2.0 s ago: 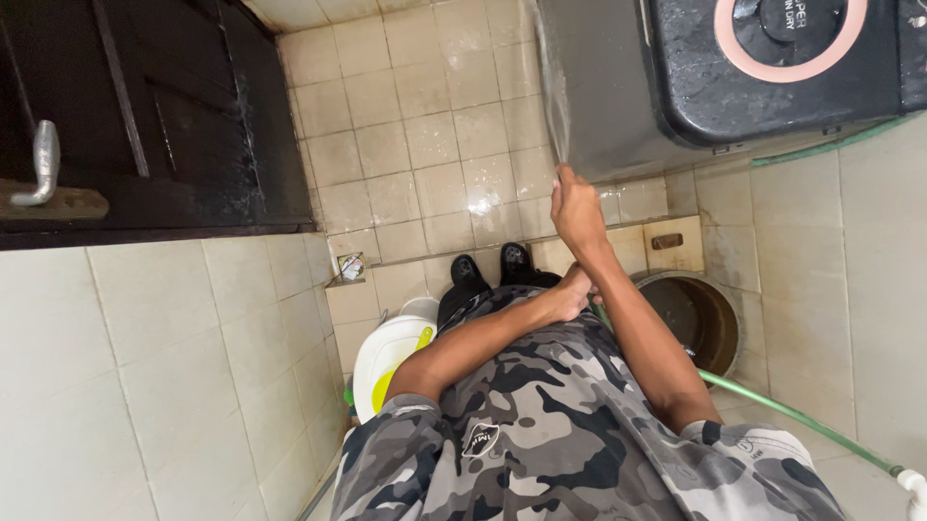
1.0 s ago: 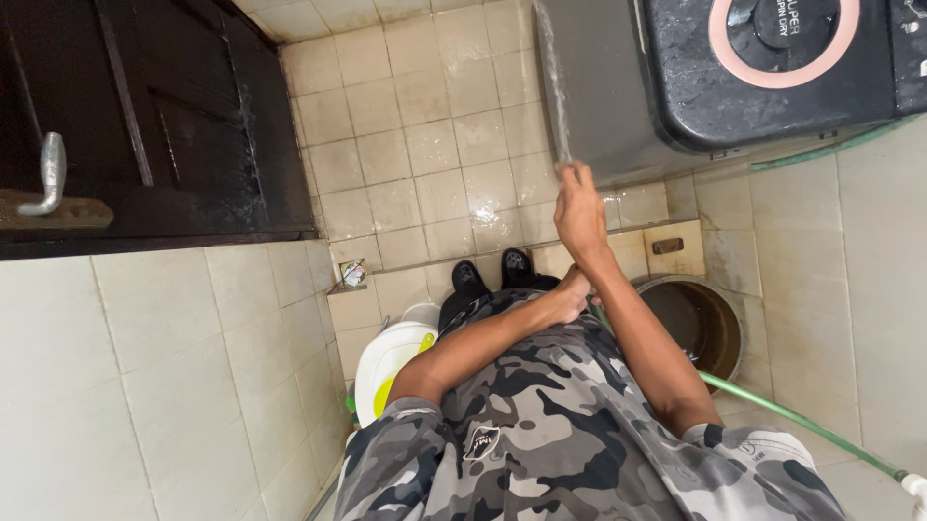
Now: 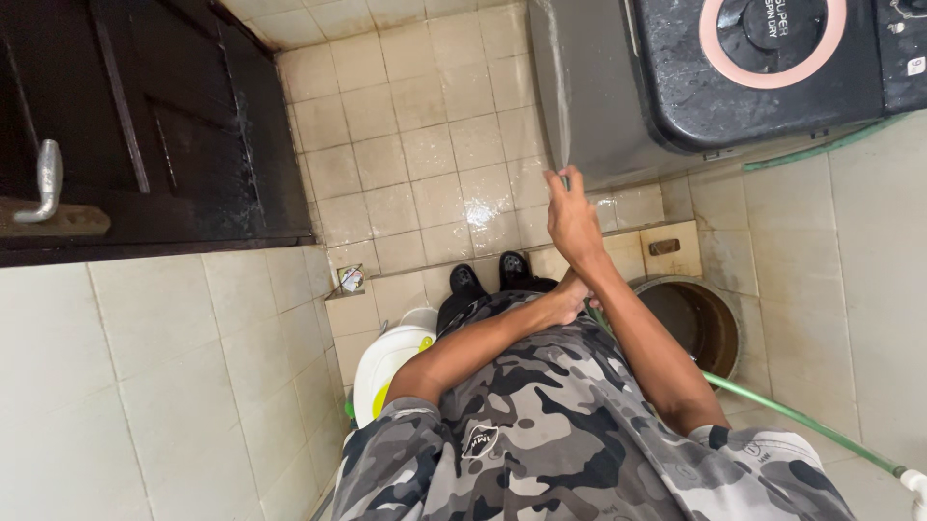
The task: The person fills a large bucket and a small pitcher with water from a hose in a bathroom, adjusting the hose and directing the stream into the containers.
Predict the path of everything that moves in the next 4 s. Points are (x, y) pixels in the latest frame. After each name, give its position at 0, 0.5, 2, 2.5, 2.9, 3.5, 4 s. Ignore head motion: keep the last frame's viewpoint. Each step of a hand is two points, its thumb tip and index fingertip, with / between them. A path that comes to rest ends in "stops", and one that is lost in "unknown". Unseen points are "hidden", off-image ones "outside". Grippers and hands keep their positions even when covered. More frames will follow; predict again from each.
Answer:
green garden hose: (771, 404) (769, 404) (775, 407) (759, 408) (739, 402) (654, 388) (652, 437)
left hand: (606, 271)/(607, 283) (604, 268)/(605, 279) (590, 273)/(595, 279) (588, 291)/(597, 300) (606, 318)/(612, 327) (636, 295)/(638, 295) (692, 315)/(681, 299)
right hand: (556, 201)/(547, 172) (551, 203)/(542, 175) (532, 223)/(525, 208) (542, 243)/(534, 224) (598, 247)/(602, 232) (699, 282)/(704, 270) (696, 318)/(694, 311)

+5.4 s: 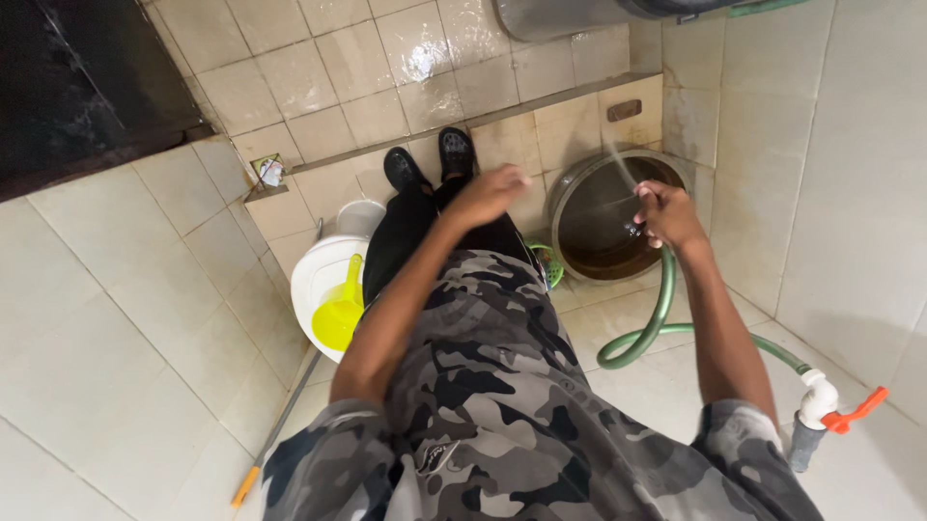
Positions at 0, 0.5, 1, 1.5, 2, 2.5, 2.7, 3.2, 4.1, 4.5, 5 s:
green garden hose: (608, 359) (620, 335) (631, 321) (623, 341) (619, 335) (622, 329) (621, 331) (619, 331) (611, 311) (592, 295) (572, 262)
left hand: (525, 184)/(520, 175) (407, 195)/(407, 187) (383, 196)/(387, 190) (398, 195)/(399, 186) (395, 194)/(398, 187) (392, 192)/(397, 186) (391, 193)/(396, 187) (390, 196)/(396, 191) (420, 201)/(422, 193) (603, 229)/(603, 236) (572, 203)/(578, 213)
right hand: (646, 190)/(636, 193) (669, 156)/(659, 165) (712, 152)/(703, 159) (663, 167)/(655, 173) (663, 159)/(653, 166) (684, 149)/(675, 157) (677, 152)/(669, 160) (672, 150)/(665, 160) (635, 133)/(628, 141) (543, 152)/(536, 155) (541, 133)/(543, 128)

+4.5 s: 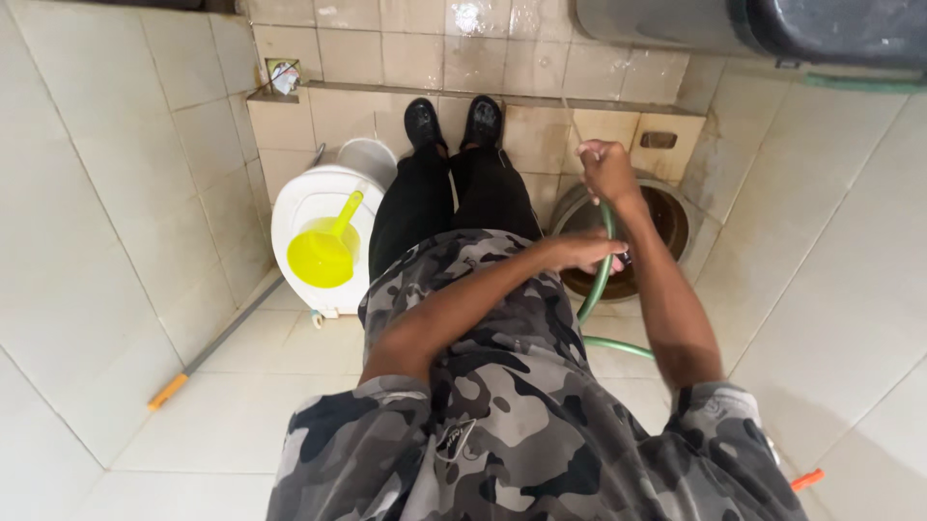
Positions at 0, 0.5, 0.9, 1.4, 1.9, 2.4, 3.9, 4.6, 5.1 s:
green garden hose: (588, 307) (578, 268) (567, 252) (550, 246) (526, 239) (546, 243) (553, 246) (524, 235) (544, 243)
left hand: (621, 246)/(616, 253) (601, 211)/(601, 223) (577, 192)/(579, 208) (539, 194)/(547, 204) (510, 195)/(519, 207) (535, 193)/(541, 195) (558, 213)/(558, 223) (503, 201)/(513, 203) (557, 213)/(554, 229)
right hand: (588, 151)/(580, 152) (593, 131)/(595, 127) (563, 120)/(562, 123) (512, 117)/(512, 112) (440, 138)/(441, 135) (493, 128)/(495, 132) (538, 153)/(534, 156) (447, 156)/(445, 153) (560, 136)/(568, 126)

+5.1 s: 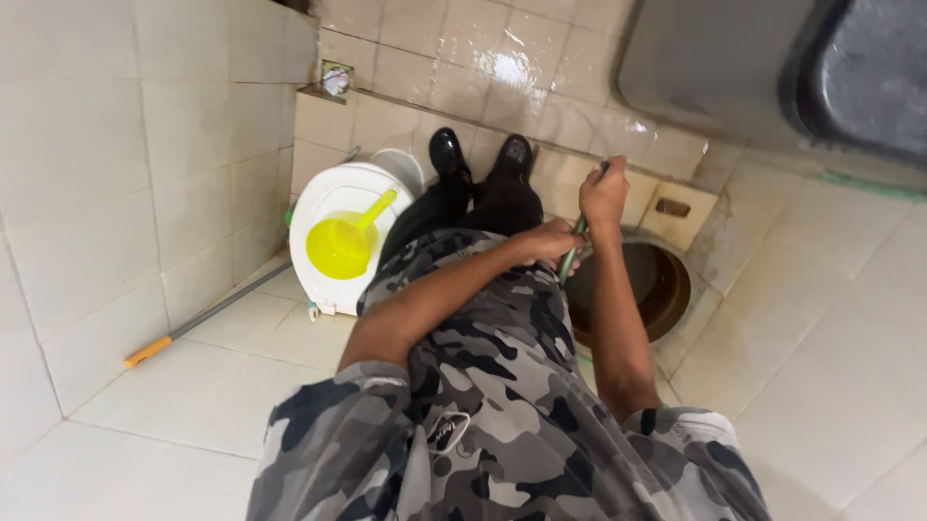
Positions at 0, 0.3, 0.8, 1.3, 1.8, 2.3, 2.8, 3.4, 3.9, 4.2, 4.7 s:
green garden hose: (566, 266) (672, 405) (692, 430) (696, 439) (578, 265) (563, 243) (573, 243) (591, 242) (595, 239) (596, 235) (584, 240)
left hand: (585, 238)/(578, 253) (598, 268)/(582, 280) (621, 281)/(600, 288) (607, 277)/(595, 283) (592, 244)/(593, 251) (561, 215)/(569, 215) (582, 196)/(585, 203) (616, 221)/(613, 227) (621, 221)/(614, 226) (618, 220)/(616, 223) (600, 214)/(601, 217)
right hand: (599, 168)/(608, 161) (651, 203)/(676, 201) (658, 222)/(682, 227) (626, 221)/(640, 221) (579, 187)/(585, 182) (510, 167)/(514, 158) (565, 130)/(568, 127) (638, 139)/(648, 122) (636, 133)/(641, 124) (628, 131)/(632, 121) (588, 131)/(594, 111)

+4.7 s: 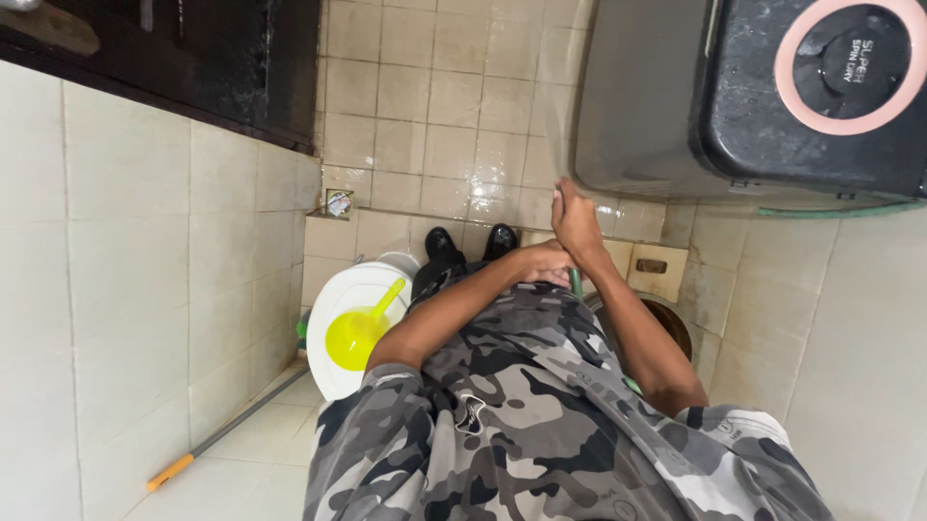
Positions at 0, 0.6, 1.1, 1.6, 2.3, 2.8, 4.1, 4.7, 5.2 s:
green garden hose: (575, 284) (563, 280) (555, 281) (553, 283) (549, 290) (568, 303) (558, 300) stops
left hand: (584, 263)/(585, 267) (564, 260)/(565, 259) (554, 259)/(555, 261) (554, 262)/(555, 261) (548, 266)/(550, 266) (564, 284)/(569, 279) (551, 280)/(555, 277) (545, 289)/(550, 285) (541, 283)/(546, 282)
right hand: (557, 193)/(558, 179) (515, 198)/(512, 185) (492, 208)/(488, 197) (484, 216)/(480, 205) (477, 231)/(475, 230) (515, 223)/(515, 217) (522, 222)/(520, 217) (505, 246)/(500, 242) (501, 244)/(493, 237)

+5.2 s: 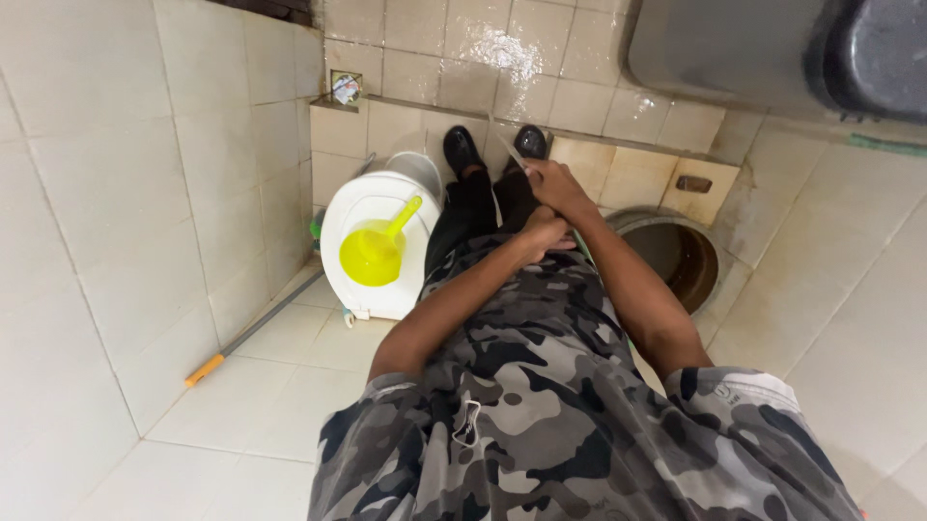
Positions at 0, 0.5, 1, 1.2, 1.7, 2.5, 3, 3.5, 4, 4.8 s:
green garden hose: (582, 246) (708, 376) (673, 300) (614, 286) (573, 276) (589, 256) (573, 269) (558, 253) (545, 251) (636, 292)
left hand: (573, 222)/(579, 219) (654, 180)/(649, 182) (683, 138)/(668, 154) (650, 149)/(631, 166) (615, 160)/(588, 178) (636, 139)/(625, 142) (612, 147)/(599, 152) (597, 152)/(584, 154) (594, 126)/(588, 120) (532, 157)/(553, 165)
right hand: (533, 174)/(524, 163) (665, 115)/(671, 93) (748, 105)/(755, 102) (698, 133)/(713, 134) (629, 134)/(635, 137) (654, 114)/(659, 117) (623, 124)/(626, 123) (592, 124)/(587, 126) (589, 128)/(590, 135) (492, 151)/(501, 157)

